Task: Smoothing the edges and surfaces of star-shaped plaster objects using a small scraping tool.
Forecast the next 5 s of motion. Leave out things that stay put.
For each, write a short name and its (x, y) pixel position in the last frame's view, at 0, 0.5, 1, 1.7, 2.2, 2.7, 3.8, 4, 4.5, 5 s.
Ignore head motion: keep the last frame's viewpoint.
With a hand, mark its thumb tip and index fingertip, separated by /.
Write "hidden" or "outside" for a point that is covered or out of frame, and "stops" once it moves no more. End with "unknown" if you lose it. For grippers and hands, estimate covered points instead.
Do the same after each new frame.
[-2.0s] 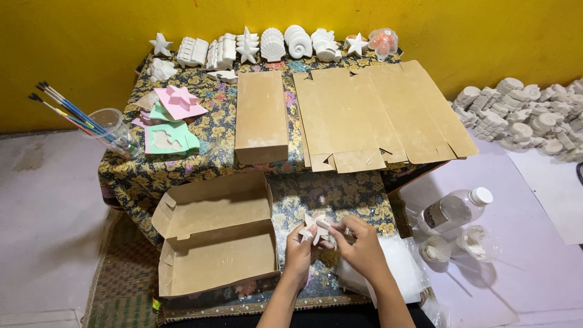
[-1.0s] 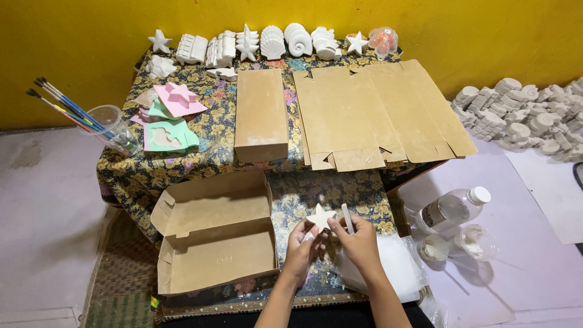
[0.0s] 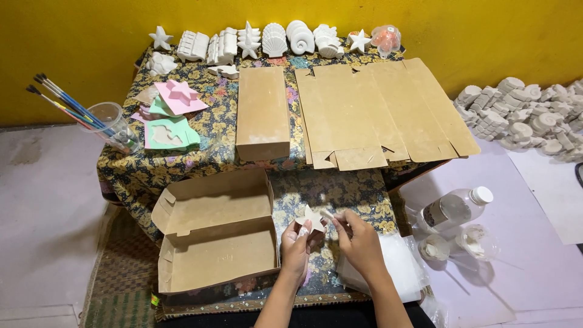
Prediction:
small flat scraping tool: (329, 217) (329, 221) (328, 220) (329, 218) (327, 225) (342, 219) (337, 223) (343, 221) (327, 224) (329, 227)
right hand: (334, 225)/(337, 229) (334, 228)/(337, 231) (334, 228)/(337, 232) (333, 226)/(335, 230) (333, 229)/(335, 236) (325, 233)/(334, 212) (329, 226)/(328, 219) (330, 228)/(330, 225) (329, 230)/(330, 223) (331, 231)/(335, 232)

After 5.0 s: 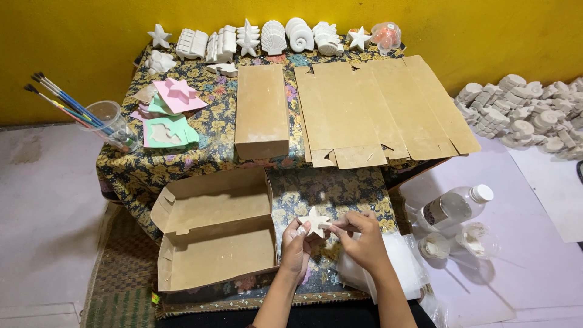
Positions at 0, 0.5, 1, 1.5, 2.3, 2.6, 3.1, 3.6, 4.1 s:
small flat scraping tool: (329, 225) (328, 233) (330, 219) (331, 223) (331, 223) (333, 220) (332, 223) (336, 227) (333, 242)
right hand: (332, 230)/(335, 230) (331, 235)/(335, 238) (336, 225)/(336, 224) (337, 225)/(339, 230) (335, 225)/(336, 229) (336, 222)/(337, 225) (335, 225)/(337, 226) (338, 228)/(341, 231) (338, 238)/(342, 241)

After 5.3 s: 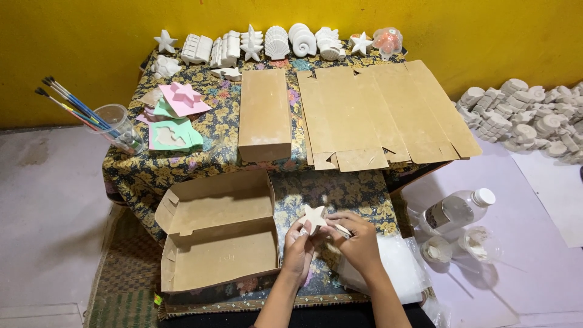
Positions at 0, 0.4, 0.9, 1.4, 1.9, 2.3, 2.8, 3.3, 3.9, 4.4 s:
small flat scraping tool: (342, 230) (349, 211) (332, 217) (332, 224) (333, 225) (332, 224) (332, 228) stops
right hand: (325, 230)/(326, 225) (346, 215)/(345, 212) (337, 222)/(335, 218) (337, 227)/(334, 221) (338, 227)/(338, 225) (336, 226)/(336, 224) (335, 229)/(338, 231) stops

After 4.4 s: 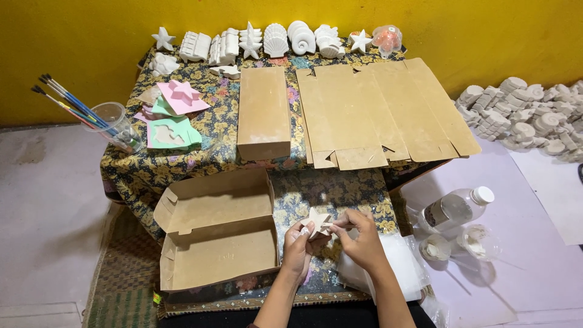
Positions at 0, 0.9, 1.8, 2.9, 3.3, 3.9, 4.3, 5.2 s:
white plaster star: (316, 223) (309, 221) (311, 220) (312, 222) (311, 221) (306, 222) (298, 218) (290, 218)
small flat scraping tool: (328, 226) (326, 240) (328, 215) (328, 222) (332, 211) (321, 212) (321, 213) (305, 230)
left hand: (313, 223)/(317, 218) (302, 222)/(314, 223) (310, 223)/(309, 217) (311, 223)/(313, 218) (310, 223)/(310, 219) (303, 222)/(305, 214) (302, 225)/(301, 220) (282, 219)/(278, 221)
right hand: (332, 227)/(337, 231) (324, 240)/(312, 225) (333, 222)/(334, 218) (333, 224)/(335, 227) (333, 218)/(334, 219) (310, 218)/(305, 218) (319, 204)/(308, 217) (308, 232)/(310, 227)

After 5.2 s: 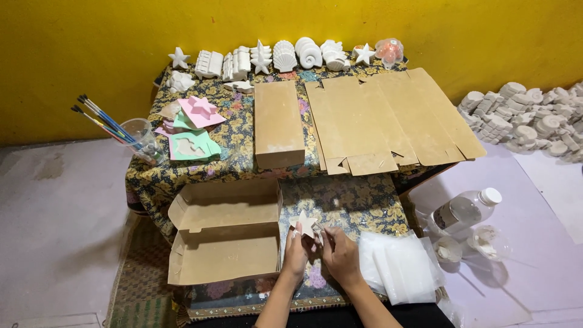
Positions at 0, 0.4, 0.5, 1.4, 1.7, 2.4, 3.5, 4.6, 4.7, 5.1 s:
small flat scraping tool: (320, 235) (317, 230) (319, 230) (318, 234) (328, 229) (341, 226) (321, 230) (322, 228) (326, 227) (327, 226)
left hand: (298, 225)/(292, 228) (298, 223)/(292, 227) (300, 223)/(293, 227) (300, 224)/(295, 226) (301, 224)/(301, 226) (304, 226)/(302, 219) stops
right hand: (323, 236)/(325, 232) (326, 240)/(325, 238) (326, 237)/(326, 236) (327, 238)/(324, 239) (329, 233)/(328, 233) (337, 224)/(336, 225) (326, 234)/(328, 237) (324, 230)/(328, 236) (325, 228)/(329, 234) (328, 227)/(328, 230)

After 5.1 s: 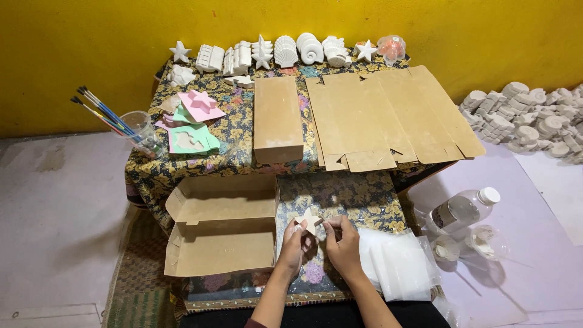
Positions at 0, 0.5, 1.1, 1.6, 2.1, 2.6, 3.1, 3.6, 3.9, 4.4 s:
left hand: (305, 222)/(296, 217) (304, 222)/(295, 218) (304, 221)/(295, 218) (304, 221)/(295, 218) (307, 223)/(298, 218) (311, 227)/(310, 222) stops

